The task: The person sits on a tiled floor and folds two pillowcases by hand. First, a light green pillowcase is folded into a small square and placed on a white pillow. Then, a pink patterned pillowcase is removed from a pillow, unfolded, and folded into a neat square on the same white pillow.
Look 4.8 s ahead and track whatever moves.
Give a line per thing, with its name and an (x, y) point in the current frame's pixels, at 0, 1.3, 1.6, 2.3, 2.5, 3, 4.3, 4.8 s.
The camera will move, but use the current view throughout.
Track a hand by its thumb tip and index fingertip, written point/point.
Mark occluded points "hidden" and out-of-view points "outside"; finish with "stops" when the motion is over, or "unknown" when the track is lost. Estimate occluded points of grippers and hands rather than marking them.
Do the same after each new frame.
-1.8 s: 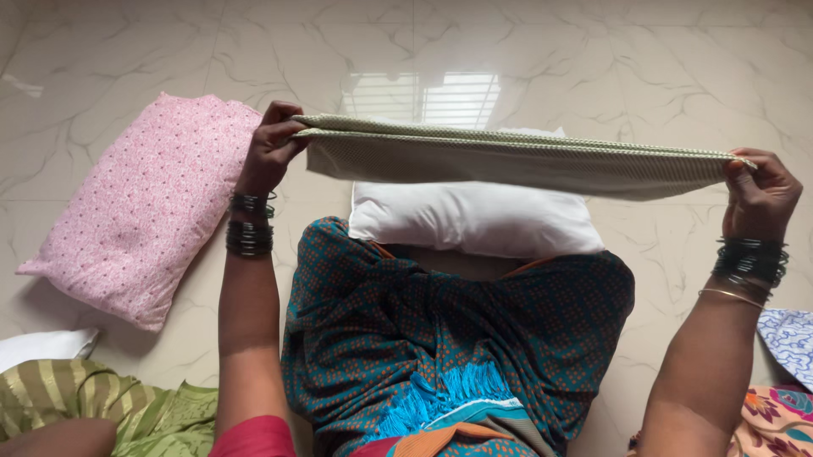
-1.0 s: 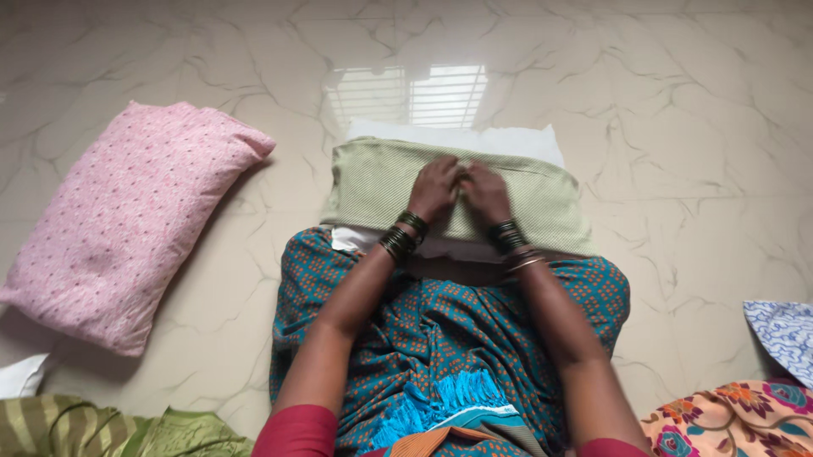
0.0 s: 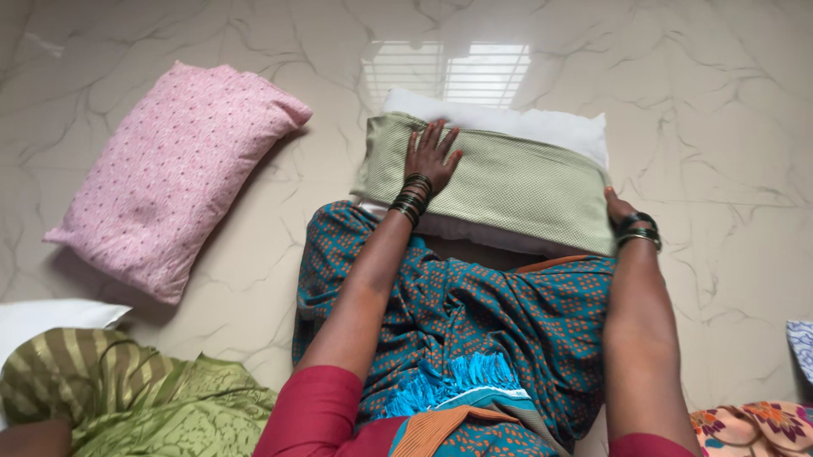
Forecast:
light green pillowcase: (485, 184) (626, 198) (637, 202) (537, 187) (534, 191) (477, 181) (487, 164) (487, 166)
left hand: (459, 152)/(453, 125) (436, 174)/(436, 154) (452, 185)/(449, 147) (445, 179)/(457, 176) (452, 185)/(458, 181) (411, 167)/(415, 166) (417, 161)/(413, 169) (419, 169)/(414, 166)
right hand: (602, 181)/(607, 204) (800, 235)/outside unknown

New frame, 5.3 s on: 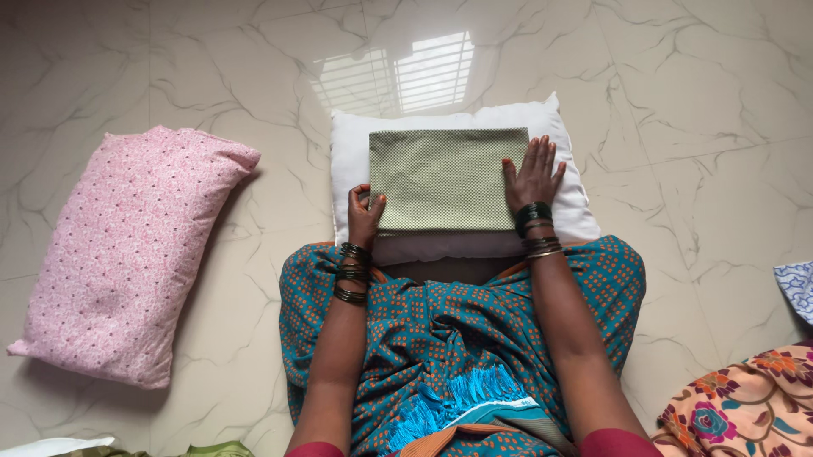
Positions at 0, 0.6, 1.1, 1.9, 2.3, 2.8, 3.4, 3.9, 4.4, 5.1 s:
light green pillowcase: (448, 180) (456, 175) (550, 119) (468, 179) (446, 178) (446, 176) (445, 169) (456, 162) stops
left hand: (383, 197)/(371, 187) (384, 206)/(377, 183) (377, 193)/(386, 189) (392, 211)/(388, 192) (375, 197)/(366, 184) (426, 227)/(423, 186) (414, 218)/(410, 180) (388, 214)/(393, 175) (377, 210)/(383, 179) (382, 214)/(384, 188)
right hand: (500, 163)/(532, 138) (525, 183)/(519, 168) (474, 137)/(471, 87) (543, 152)/(554, 143) (528, 182)/(534, 169) (501, 230)/(502, 203) (512, 215)/(506, 192) (531, 190)/(519, 177) (530, 209)/(521, 197) (529, 195)/(525, 182)

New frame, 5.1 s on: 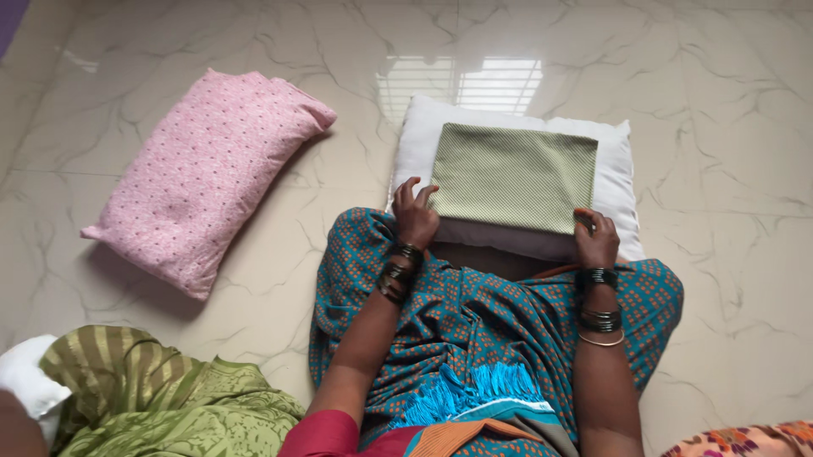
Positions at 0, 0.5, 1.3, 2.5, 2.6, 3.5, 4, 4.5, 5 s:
light green pillowcase: (513, 178) (511, 176) (497, 178) (488, 184) (495, 183) (483, 186) (481, 183) (490, 179) (473, 183)
left hand: (432, 208)/(440, 183) (530, 188)/(531, 158) (472, 160)/(460, 133) (429, 175)/(427, 165) (434, 175)/(431, 158) (440, 180)/(451, 173) (454, 184)/(455, 180) (464, 172)/(465, 135) (438, 194)/(418, 171)
right hand: (582, 224)/(582, 210) (581, 213)/(593, 198) (555, 162)/(565, 146) (542, 184)/(570, 153) (558, 189)/(570, 149) (460, 211)/(453, 168) (478, 185)/(488, 159) (524, 185)/(529, 156) (528, 186)/(531, 174)

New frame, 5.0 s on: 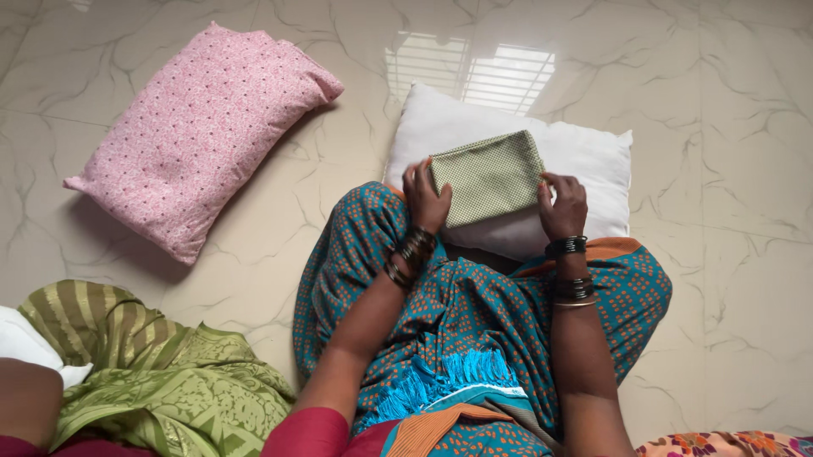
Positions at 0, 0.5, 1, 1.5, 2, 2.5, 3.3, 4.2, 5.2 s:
light green pillowcase: (486, 178) (507, 188) (509, 196) (507, 193) (579, 182) (500, 182) (501, 185) (525, 183) (515, 192)
left hand: (450, 185)/(433, 159) (456, 188)/(463, 169) (498, 189)/(484, 156) (476, 182)/(464, 154) (471, 177)/(480, 169) (459, 178)/(445, 154) (489, 180)/(475, 148) (442, 186)/(464, 179) (499, 184)/(499, 154)
right hand: (541, 186)/(546, 174) (555, 192)/(568, 175) (515, 192)/(544, 170) (547, 187)/(566, 175) (569, 176)/(609, 126) (545, 186)/(551, 176) (512, 182)/(545, 163) (597, 211)/(590, 200) (549, 191)/(559, 169)

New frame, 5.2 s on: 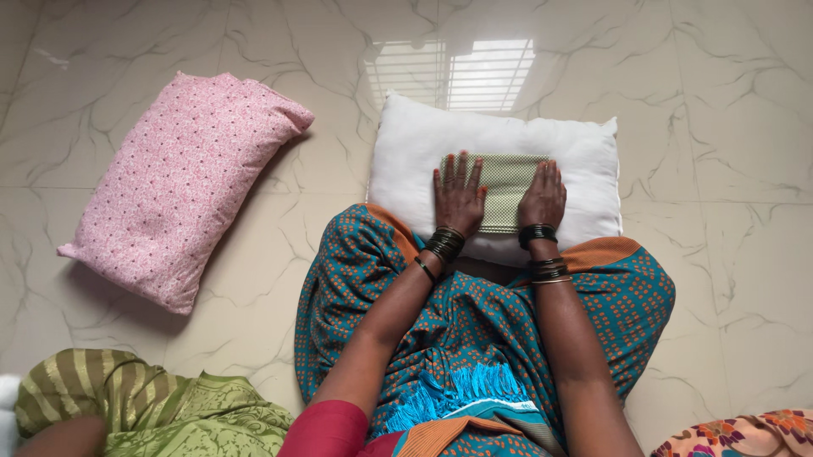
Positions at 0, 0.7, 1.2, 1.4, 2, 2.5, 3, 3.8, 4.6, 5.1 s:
light green pillowcase: (500, 193) (488, 190) (475, 196) (451, 203) (454, 203) (504, 195) (527, 182) (547, 175) (514, 171) (513, 176)
left hand: (482, 187)/(477, 157) (471, 176)/(476, 157) (487, 183)/(478, 152) (487, 179)/(478, 148) (379, 166)/(357, 151) (471, 195)/(448, 159) (467, 203)/(453, 157) (432, 177)/(454, 162) (451, 193)/(456, 180) (426, 182)/(424, 169)
right hand: (536, 186)/(542, 163) (512, 183)/(517, 164) (492, 193)/(516, 164) (497, 193)/(524, 167) (497, 198)/(522, 173) (561, 189)/(575, 163) (464, 187)/(474, 159) (475, 183)/(470, 170) (461, 202)/(468, 174) (452, 231)/(461, 189)

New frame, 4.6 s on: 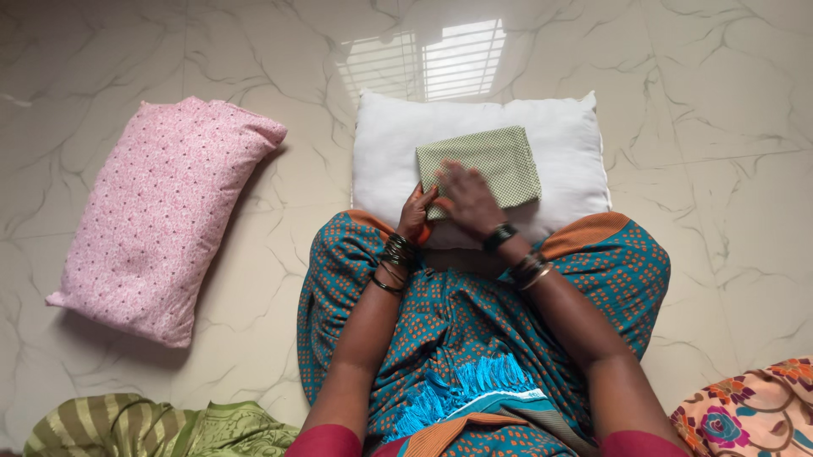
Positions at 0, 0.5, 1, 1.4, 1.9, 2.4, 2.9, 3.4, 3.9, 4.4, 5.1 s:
light green pillowcase: (480, 171) (481, 176) (613, 129) (811, 193) stops
white pillow: (479, 169) (481, 173) (592, 142) (708, 165) (769, 182) stops
pillow in pink patterned pillowcase: (165, 217) (165, 217) (165, 217) (165, 217) (166, 211) (163, 125) (473, 129) (486, 124) (485, 124) (487, 131) (451, 99)
left hand: (435, 189)/(438, 175) (409, 181)/(406, 168) (384, 186)/(381, 175) (347, 186)/(340, 178) (136, 317)/(161, 300) (242, 177)/(230, 170) (464, 232)/(476, 214) outside outside (577, 277)/(589, 250) (373, 153)/(352, 133)
right hand: (446, 197)/(448, 168) (441, 227)/(444, 183) (538, 174)/(540, 131) (638, 171)/(661, 150) (594, 159)/(603, 150) (567, 171)/(575, 159) (558, 182)/(563, 176) (555, 182)/(563, 182) (551, 184)/(559, 183) (557, 174)/(577, 158) (493, 224)/(485, 214)

